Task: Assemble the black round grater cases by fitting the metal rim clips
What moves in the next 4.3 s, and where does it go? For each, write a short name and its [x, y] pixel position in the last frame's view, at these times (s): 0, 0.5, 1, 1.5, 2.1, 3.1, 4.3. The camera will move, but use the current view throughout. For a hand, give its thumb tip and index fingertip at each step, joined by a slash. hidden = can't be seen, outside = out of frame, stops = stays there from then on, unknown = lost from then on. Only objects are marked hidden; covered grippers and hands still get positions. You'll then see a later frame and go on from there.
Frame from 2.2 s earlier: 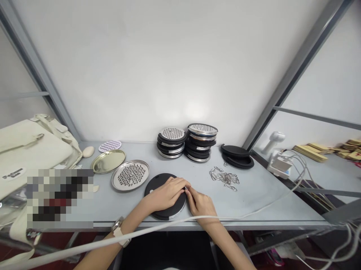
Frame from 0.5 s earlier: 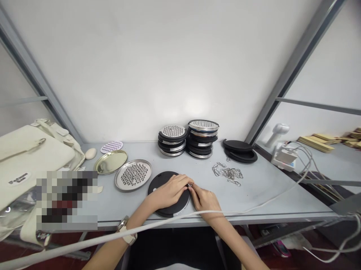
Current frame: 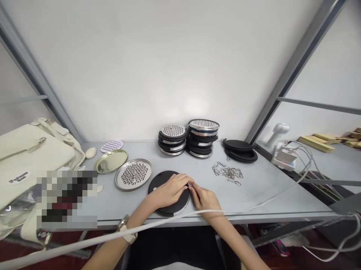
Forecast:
left hand: [188, 186]/[196, 187] [188, 187]/[196, 187] [188, 187]/[196, 187] [188, 187]/[196, 187] [188, 187]/[196, 187] [188, 187]/[195, 181] [175, 189]/[180, 183]
right hand: [192, 187]/[189, 188] [192, 187]/[189, 187] [191, 187]/[189, 187] [191, 188]/[189, 187] [192, 187]/[189, 186] [192, 188]/[191, 193] [224, 174]/[221, 172]

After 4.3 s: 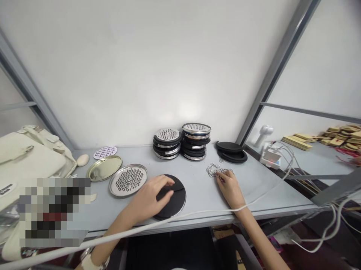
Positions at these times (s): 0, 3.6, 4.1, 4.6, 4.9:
black round grater case: [166, 197] [168, 131] stops
right hand: [217, 175]/[214, 173] [175, 136]/[180, 133] [172, 147]/[174, 141] [149, 190]/[138, 185] [150, 190]/[142, 188]

